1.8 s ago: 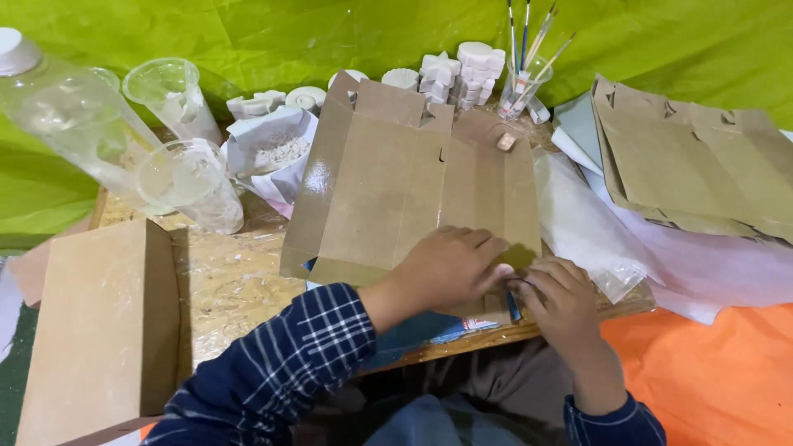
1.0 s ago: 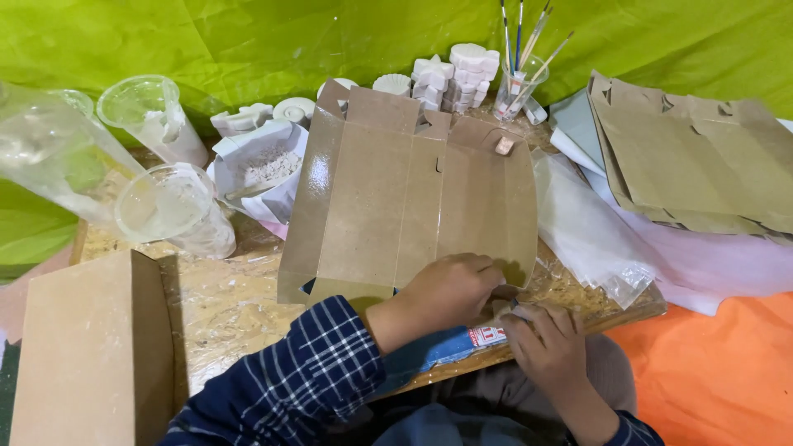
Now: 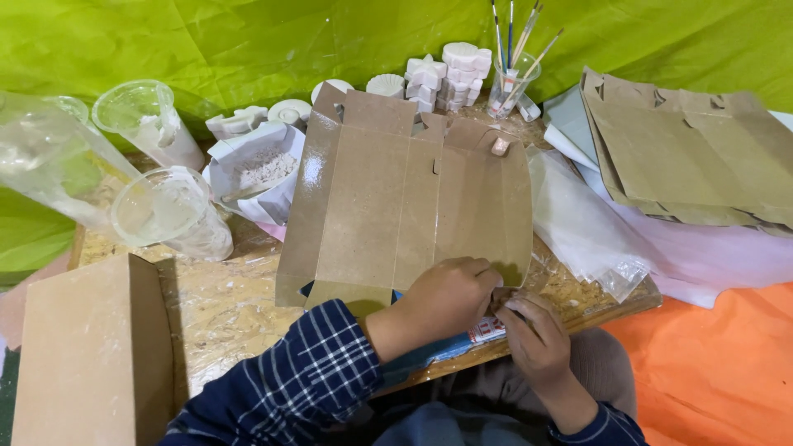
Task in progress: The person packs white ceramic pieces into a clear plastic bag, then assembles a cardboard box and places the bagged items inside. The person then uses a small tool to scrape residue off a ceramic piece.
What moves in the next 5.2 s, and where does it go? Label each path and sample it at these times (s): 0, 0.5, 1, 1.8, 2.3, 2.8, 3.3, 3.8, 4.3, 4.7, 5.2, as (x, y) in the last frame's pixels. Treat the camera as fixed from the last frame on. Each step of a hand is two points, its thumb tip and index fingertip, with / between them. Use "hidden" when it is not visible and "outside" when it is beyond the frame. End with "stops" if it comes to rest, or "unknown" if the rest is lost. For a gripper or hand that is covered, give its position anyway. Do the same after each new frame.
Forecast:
brown cardboard clamshell box: (413, 206) (415, 205) (414, 205) (413, 205) (412, 207) (413, 205) (414, 206) (414, 207) (416, 210) (420, 213) (424, 218)
left hand: (485, 291)/(482, 290) (491, 295)/(496, 293) (485, 289)/(490, 290) (485, 301)/(488, 295) (490, 306)/(495, 302) (484, 298)/(484, 290) (487, 300)/(491, 299) (488, 307)/(483, 302) (507, 330)/(489, 307) (515, 335)/(498, 299) (509, 334)/(496, 317)
right hand: (501, 311)/(503, 306) (501, 310)/(505, 312) (499, 311)/(505, 312) (495, 312)/(502, 312) (495, 314)/(500, 315) (496, 313)/(500, 314) (500, 311)/(504, 314) (502, 312)/(506, 318) (521, 324)/(519, 294) (528, 325)/(525, 299) (529, 324)/(526, 315)

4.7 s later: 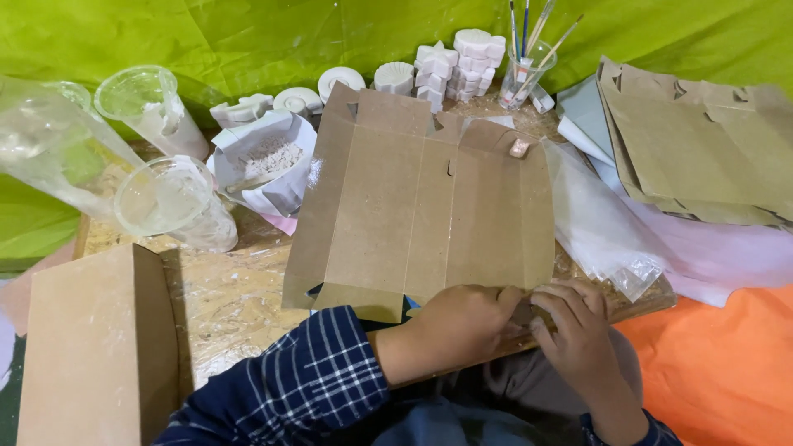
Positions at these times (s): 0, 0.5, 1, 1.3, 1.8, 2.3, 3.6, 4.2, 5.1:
brown cardboard clamshell box: (428, 208) (432, 214) (443, 222) (442, 232) (433, 235) (425, 233) (421, 231) (420, 235) (431, 235)
left hand: (523, 335)/(506, 298) (517, 334)/(504, 316) (388, 359)/(397, 297) (388, 310)/(378, 310) (405, 326)/(395, 317) (380, 359)/(380, 327) (356, 351)/(361, 336) (347, 352)/(356, 334) (362, 356)/(372, 340)
right hand: (535, 323)/(533, 298) (536, 323)/(533, 315) (507, 329)/(514, 291) (480, 320)/(468, 315) (447, 319)/(444, 313) (416, 320)/(415, 331) (413, 333)/(405, 332) (411, 329)/(404, 332) (428, 328)/(423, 310)

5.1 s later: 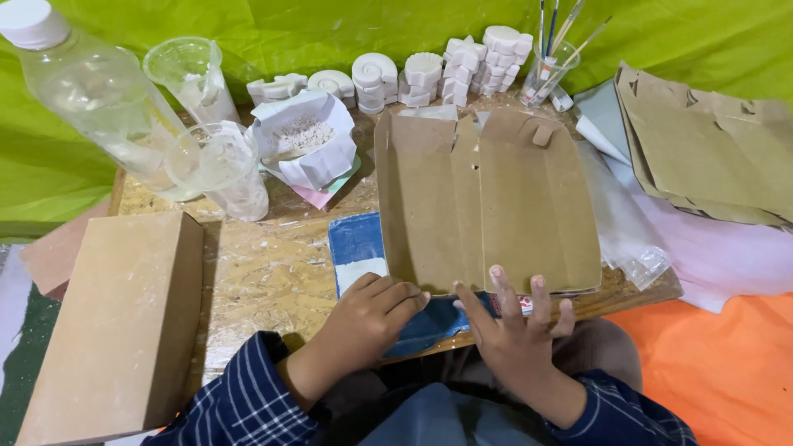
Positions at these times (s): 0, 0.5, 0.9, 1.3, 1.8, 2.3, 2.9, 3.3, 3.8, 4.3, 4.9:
brown cardboard clamshell box: (480, 206) (525, 184) (503, 219) (420, 218) (412, 198) (411, 195) (412, 195) (416, 194) (404, 193) (411, 193) (414, 197)
left hand: (413, 311)/(423, 296) (379, 246)/(354, 206) (383, 262)/(374, 278) (471, 315)/(505, 291) (486, 273)/(477, 275) (496, 269)/(492, 269) (496, 272)/(497, 273) (498, 258)/(498, 246) (413, 301)/(414, 299) (442, 280)/(442, 287) (450, 283)/(447, 263)
right hand: (464, 296)/(464, 277) (573, 288)/(553, 299) (653, 229)/(622, 243) (571, 99)/(539, 85) (524, 304)/(520, 279) (519, 279)/(526, 276) (514, 271)/(515, 271) (510, 269)/(501, 271) (503, 279)/(485, 263) (494, 280)/(481, 268) (492, 280)/(484, 273)

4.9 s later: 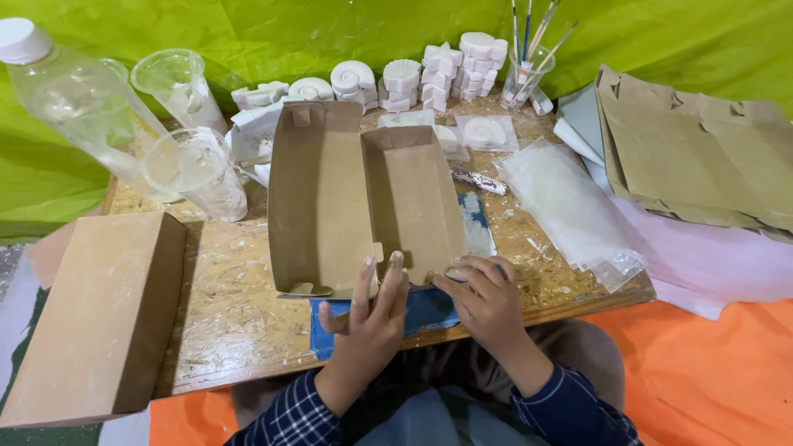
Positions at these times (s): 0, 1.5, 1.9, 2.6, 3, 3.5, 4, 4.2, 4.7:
brown cardboard clamshell box: (368, 203) (396, 224) (371, 179) (390, 194) (381, 197) (383, 201) (375, 197) (334, 181) (326, 183)
bagged white spiral ceramic piece: (486, 133) (486, 133) (497, 127) (504, 91) (508, 72) (335, 262) (317, 256) (300, 248) (302, 246)
left hand: (401, 287)/(398, 268) (337, 253)/(280, 222) (250, 159)/(243, 143) (285, 167)/(276, 145) (279, 170)/(267, 149) (297, 185)/(266, 150) (291, 194)/(252, 150) (262, 204)/(205, 152) (261, 212)/(202, 161)
right hand: (446, 285)/(436, 278) (489, 224)/(472, 201) (520, 148)/(509, 141) (478, 133)/(486, 120) (496, 67)/(523, 37) (339, 267)/(314, 231) (314, 217)/(312, 193) (482, 33)/outside (431, 147)/(435, 123)

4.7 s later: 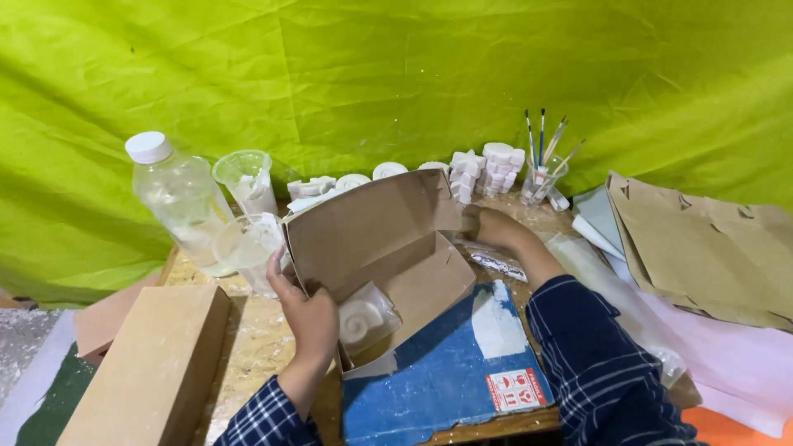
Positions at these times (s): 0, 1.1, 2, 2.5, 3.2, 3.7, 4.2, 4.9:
brown cardboard clamshell box: (378, 266) (381, 269) (392, 282) stops
bagged white spiral ceramic piece: (363, 322) (357, 319) (373, 337) (381, 335) (378, 338) (379, 336) (378, 336) (388, 339)
bagged white scallop shell ceramic piece: hidden (487, 201) (432, 308) (436, 305) (434, 308) (436, 306) (451, 315) (444, 295)
bagged white star ceramic piece: hidden hidden hidden hidden hidden (531, 179) (425, 320) (439, 318)
left hand: (319, 290)/(279, 244) (321, 284)/(285, 234) (327, 305)/(286, 253) (331, 304)/(295, 255) (328, 302)/(296, 255) (331, 304)/(299, 255) (325, 304)/(292, 256) (327, 310)/(286, 273)
right hand: (461, 237)/(464, 216) (495, 204)/(488, 189) (504, 151)/(498, 142) (462, 207)/(457, 209) (465, 199)/(460, 204) (539, 184)/(529, 166) (449, 336)/(435, 312) (490, 173)/(487, 163)

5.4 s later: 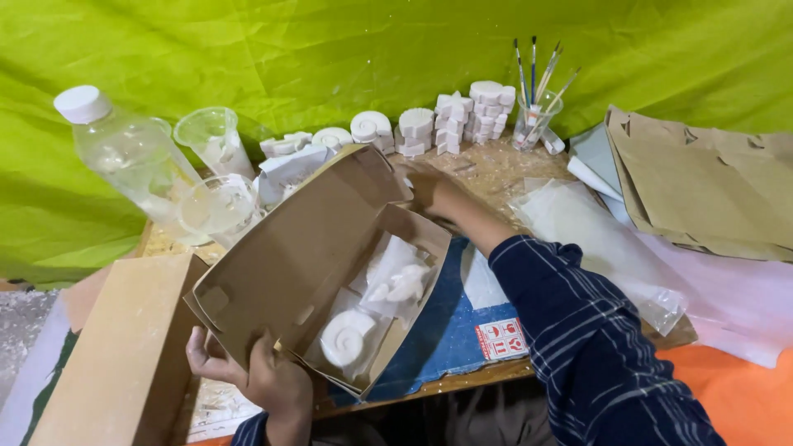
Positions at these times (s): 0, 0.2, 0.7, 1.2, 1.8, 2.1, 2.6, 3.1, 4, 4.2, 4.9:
brown cardboard clamshell box: (335, 273) (332, 273) (331, 273) (347, 264) (363, 244) (395, 222) (399, 223) (393, 225) stops
bagged white spiral ceramic piece: (348, 337) (348, 339) (347, 340) (344, 341) (349, 298) (361, 270) stops
bagged white scallop shell ceramic piece: (399, 260) (395, 261) (395, 266) (405, 261) (417, 255) (435, 246) (436, 246) (434, 248) (431, 253) (438, 251) (446, 256)
bagged white star ceramic piece: (399, 285) (397, 283) (398, 288) (412, 284) (427, 279) (443, 272) stops
bagged white ceramic figure: hidden hidden (422, 160) (367, 323) (386, 306) (391, 286) (395, 288) (389, 288) stops
thin paintbrush with pale wooden handle: (556, 98) (556, 98) (556, 98) (556, 98) (556, 98) (556, 98) (575, 68) (378, 237) (407, 273) stops
left hand: (263, 341)/(200, 330) (261, 339)/(202, 328) (272, 328)/(214, 320) (309, 314)/(243, 287) (309, 259)/(257, 214) (342, 234)/(302, 186) (343, 242)/(296, 195) (326, 229)/(285, 193) stops
right hand: (412, 209)/(396, 165) (384, 196)/(385, 187) (420, 165)/(428, 161) (383, 326)/(378, 317) (397, 220)/(383, 205) (592, 44)/(648, 11) (578, 70)/(578, 65) (386, 237)/(379, 239) (436, 265)/(411, 251) (451, 250)/(437, 241) (413, 250)/(415, 243)

